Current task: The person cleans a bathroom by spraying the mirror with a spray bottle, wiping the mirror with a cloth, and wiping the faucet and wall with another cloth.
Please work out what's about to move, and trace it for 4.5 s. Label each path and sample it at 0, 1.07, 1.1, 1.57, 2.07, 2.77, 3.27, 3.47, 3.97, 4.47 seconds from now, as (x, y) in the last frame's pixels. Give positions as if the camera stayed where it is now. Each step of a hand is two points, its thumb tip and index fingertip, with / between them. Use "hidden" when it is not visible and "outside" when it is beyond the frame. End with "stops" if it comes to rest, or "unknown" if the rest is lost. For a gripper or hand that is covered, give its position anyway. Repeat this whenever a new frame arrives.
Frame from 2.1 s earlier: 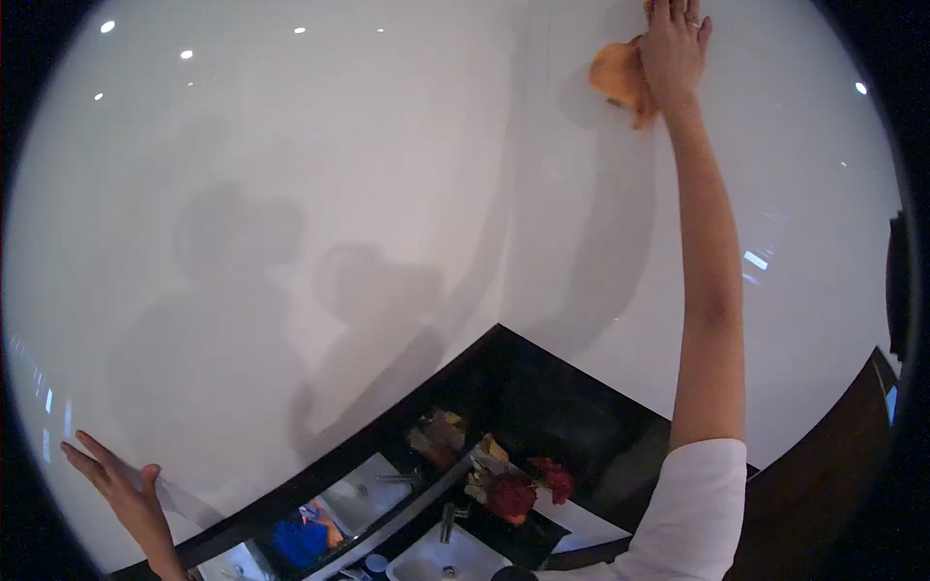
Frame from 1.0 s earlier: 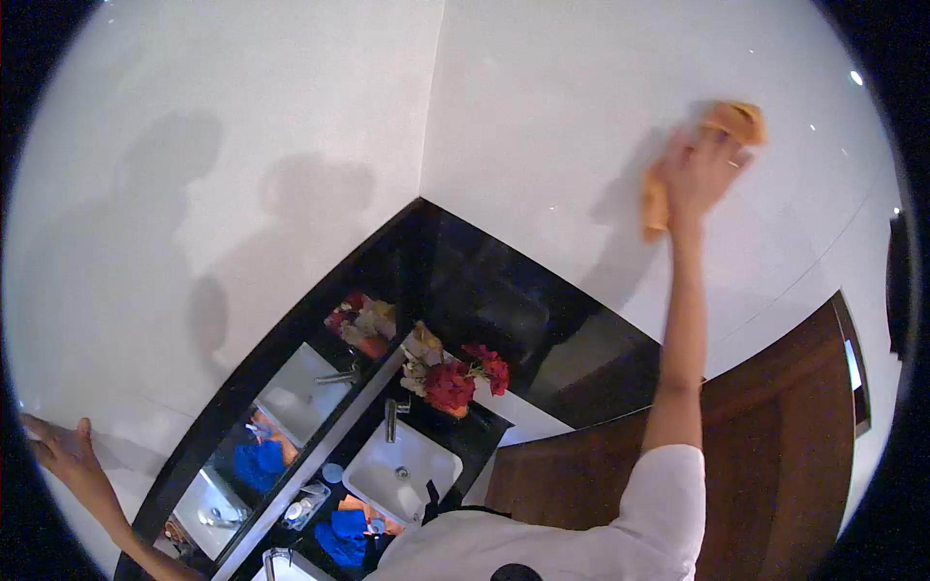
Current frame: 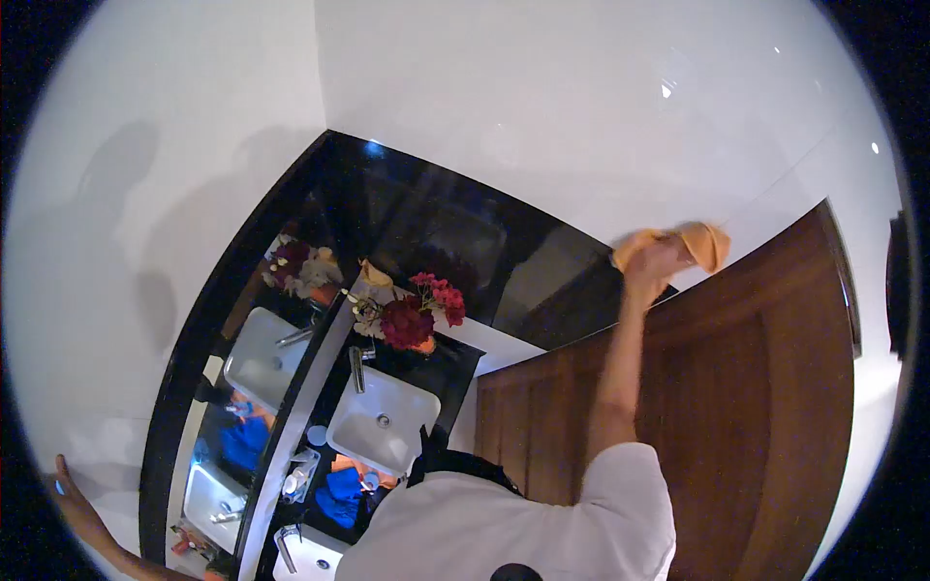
orange cleaning cloth: (683, 244) (689, 179) (674, 159) (337, 8) outside (286, 66) (118, 385) (122, 325) (289, 177) (256, 213)
right hand: (669, 251)/(681, 242) (662, 159)/(672, 153) (638, 148)/(649, 142) (312, 11)/outside outside (274, 84)/(277, 60) (105, 416)/(97, 398) (140, 320)/(136, 305) (268, 189)/(281, 181) (265, 183)/(268, 183)

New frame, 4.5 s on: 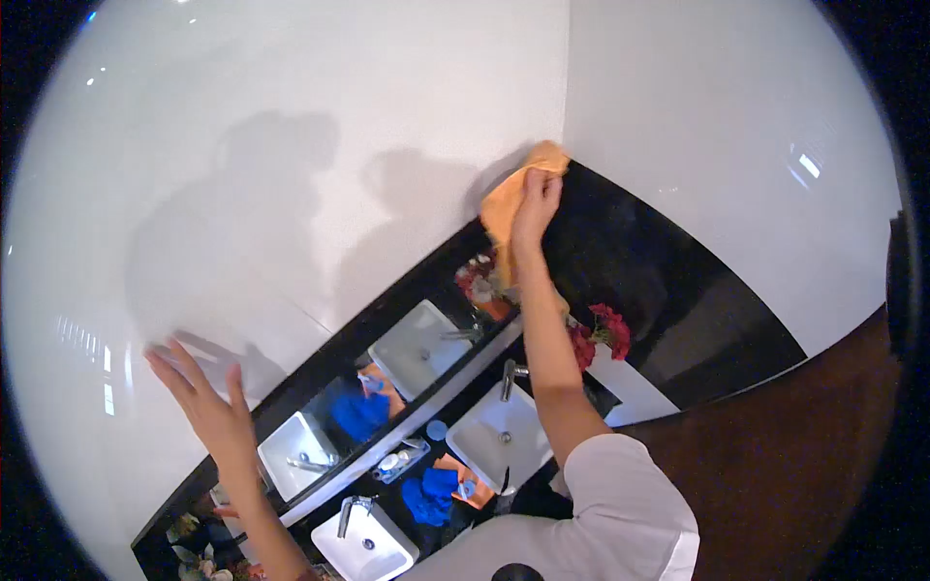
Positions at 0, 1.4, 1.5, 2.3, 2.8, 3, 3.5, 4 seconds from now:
orange cleaning cloth: (514, 195) (383, 323) (332, 336) (315, 347) (299, 375) (330, 370) (319, 377) (478, 184)
left hand: (228, 365)/(172, 339) (343, 399)/(342, 380) (352, 395)/(350, 370) (366, 386)/(361, 368) (356, 397)/(361, 371) (349, 406)/(354, 384) (360, 390)/(366, 372) (262, 357)/(260, 325)
right hand: (530, 173)/(529, 175) (379, 307)/(377, 288) (333, 372)/(332, 356) (304, 405)/(302, 396) (296, 398)/(295, 388) (309, 370)/(309, 359) (316, 396)/(313, 384) (502, 149)/(514, 146)

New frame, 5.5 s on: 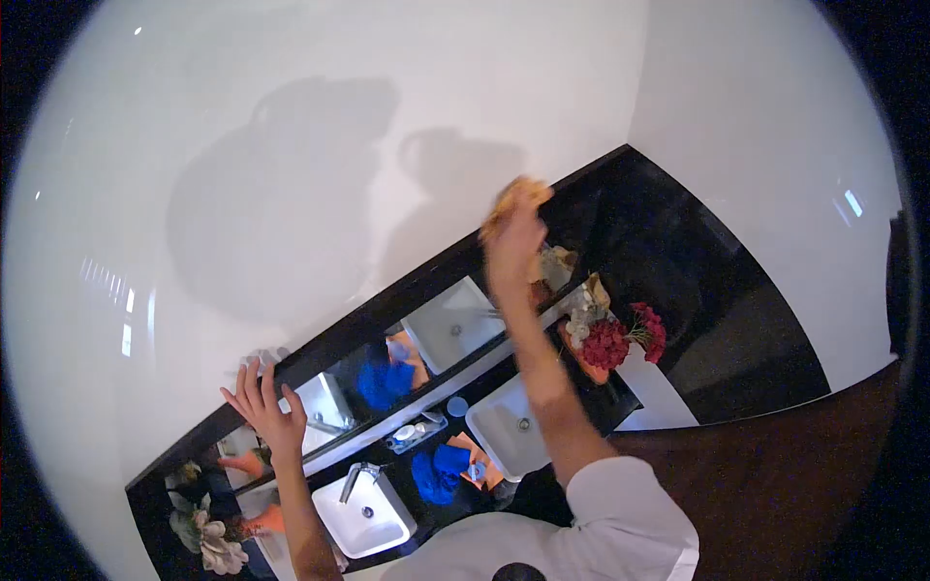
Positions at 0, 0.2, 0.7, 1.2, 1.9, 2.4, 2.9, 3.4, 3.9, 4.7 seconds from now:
orange cleaning cloth: (517, 203) (351, 314) (497, 170) (218, 311) (613, 57) (312, 273) (612, 30) (530, 198) (598, 167) (407, 291)
left hand: (281, 390)/(269, 364) (275, 398)/(254, 373) (281, 403)/(254, 386) stops
right hand: (504, 218)/(520, 190) (352, 334)/(345, 306) (539, 136)/(548, 114) (231, 322)/(202, 324) (602, 58)/(621, 41) (310, 294)/(284, 286) (603, 35)/(623, 14) (516, 213)/(538, 180) (606, 152)/(612, 137) (401, 306)/(409, 284)

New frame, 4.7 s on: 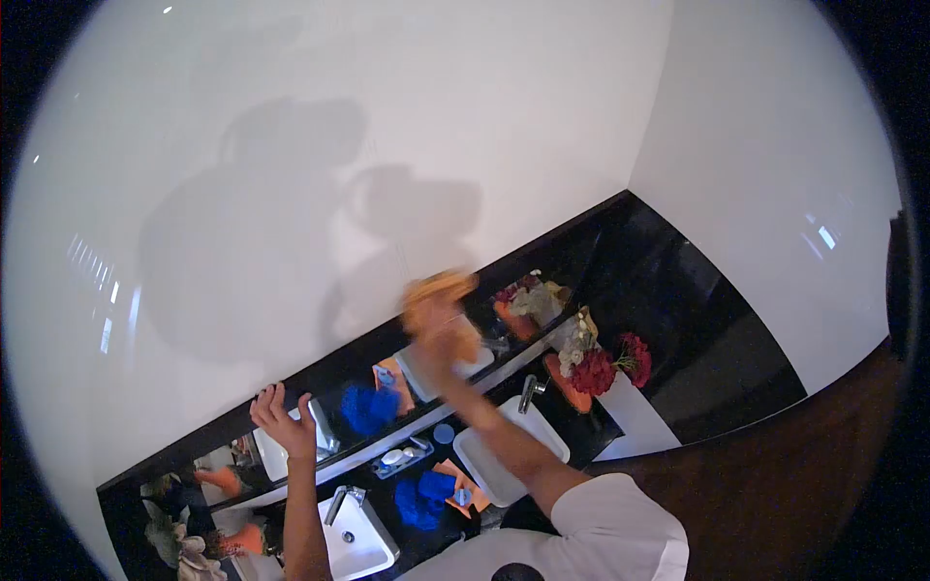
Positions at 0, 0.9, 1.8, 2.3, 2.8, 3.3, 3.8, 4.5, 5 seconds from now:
orange cleaning cloth: (439, 302) (272, 328) (83, 328) (467, 58) (56, 223) outside hidden hidden hidden
right hand: (431, 316)/(442, 296) (292, 344)/(266, 331) (106, 331)/(78, 324) (460, 13)/outside (74, 245)/(46, 243) unknown

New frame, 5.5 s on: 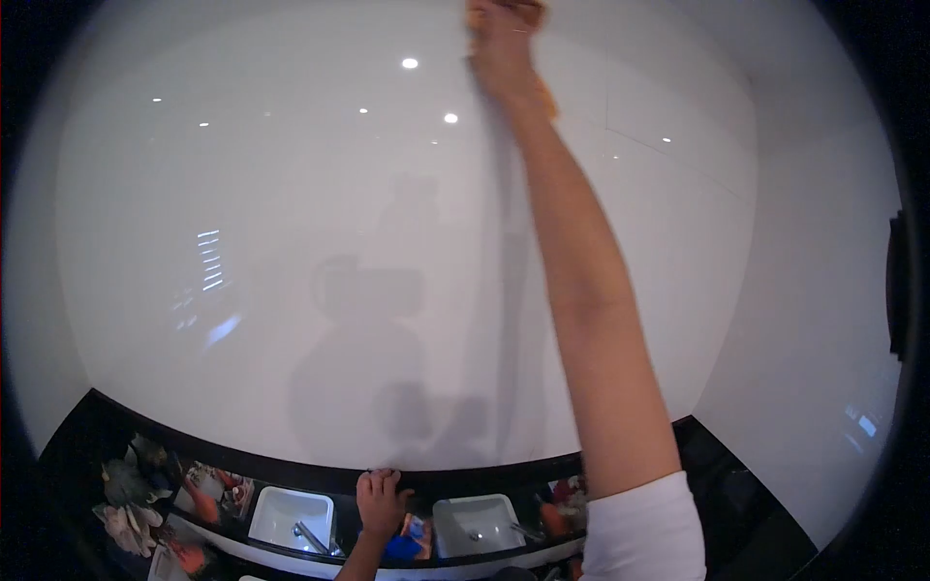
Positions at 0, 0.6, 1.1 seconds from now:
orange cleaning cloth: (511, 29) (626, 63) (204, 185)
right hand: (483, 29)/(485, 9) (590, 53)/(614, 33) (182, 201)/(158, 183)

